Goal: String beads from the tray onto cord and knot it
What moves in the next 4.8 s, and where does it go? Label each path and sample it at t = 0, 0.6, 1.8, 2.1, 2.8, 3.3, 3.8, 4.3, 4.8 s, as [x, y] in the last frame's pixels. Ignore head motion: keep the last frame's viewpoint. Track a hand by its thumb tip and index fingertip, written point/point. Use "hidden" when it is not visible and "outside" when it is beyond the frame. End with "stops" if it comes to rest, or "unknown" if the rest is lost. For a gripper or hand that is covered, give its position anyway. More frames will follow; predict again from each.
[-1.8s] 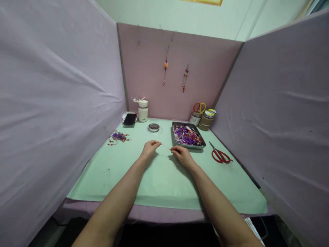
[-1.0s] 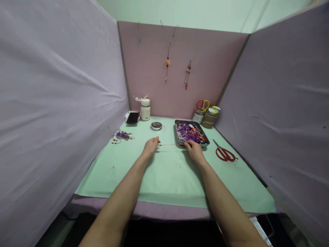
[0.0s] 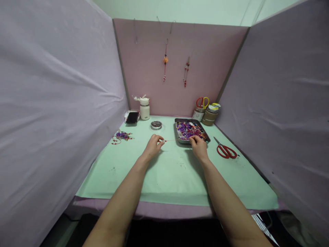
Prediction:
red cord with beads: [167, 141] [169, 143] [175, 152] [161, 151] [161, 151] [168, 149] [171, 150] [172, 151] [171, 149]
left hand: [164, 142]/[164, 141] [165, 143]/[163, 145] [175, 146]/[173, 147] [184, 150]/[186, 144] [180, 149]/[182, 148] [173, 142]/[176, 140] [169, 148]/[171, 151] [169, 146]/[171, 148] [168, 146]/[170, 147]
right hand: [190, 137]/[189, 140] [188, 141]/[188, 144] [185, 150]/[185, 153] [185, 149]/[184, 152] [183, 148]/[185, 152] [184, 146]/[185, 150] [185, 147]/[185, 150] [184, 145]/[183, 146] [175, 148]/[177, 151]

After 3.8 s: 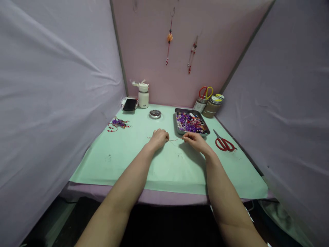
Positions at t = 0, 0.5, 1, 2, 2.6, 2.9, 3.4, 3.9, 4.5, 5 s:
red cord with beads: [169, 140] [170, 141] [169, 139] [157, 139] [157, 137] stops
left hand: [167, 138]/[169, 141] [167, 136]/[169, 139] [166, 136]/[168, 138] [178, 134]/[178, 137] [177, 134]/[177, 136] [176, 134]/[177, 137] [177, 135]/[178, 139] [177, 136]/[178, 140] [177, 136]/[178, 139] [176, 135]/[177, 138]
right hand: [183, 137]/[184, 140] [183, 136]/[182, 137] [174, 138]/[175, 141] [180, 134]/[180, 137] [181, 133]/[181, 137] [183, 131]/[182, 134] [187, 113]/[186, 115] [181, 118]/[179, 120] [179, 119]/[178, 121] [181, 117]/[180, 118]

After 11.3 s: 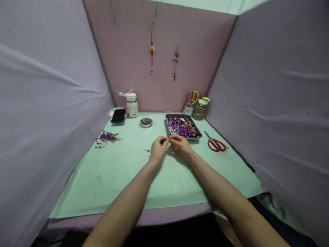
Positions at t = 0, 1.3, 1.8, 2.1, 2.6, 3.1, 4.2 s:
red cord with beads: [148, 150] [165, 150] [166, 148] [168, 149] [165, 150] [168, 151] [167, 153]
left hand: [168, 140]/[169, 140] [164, 141]/[166, 143] [160, 147]/[164, 142] [167, 145]/[169, 145] [169, 136]/[170, 135] [172, 140]/[170, 142] [168, 140]/[168, 142]
right hand: [170, 140]/[171, 138] [178, 132]/[178, 134] [184, 128]/[185, 130] [184, 129]/[185, 129] [173, 138]/[173, 139] [172, 139]/[171, 141] [172, 127]/[171, 128]

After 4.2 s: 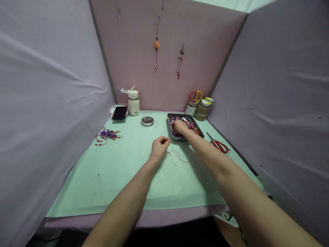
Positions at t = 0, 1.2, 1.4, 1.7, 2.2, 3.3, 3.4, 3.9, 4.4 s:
small bead: hidden hidden hidden [176, 130] [174, 138] stops

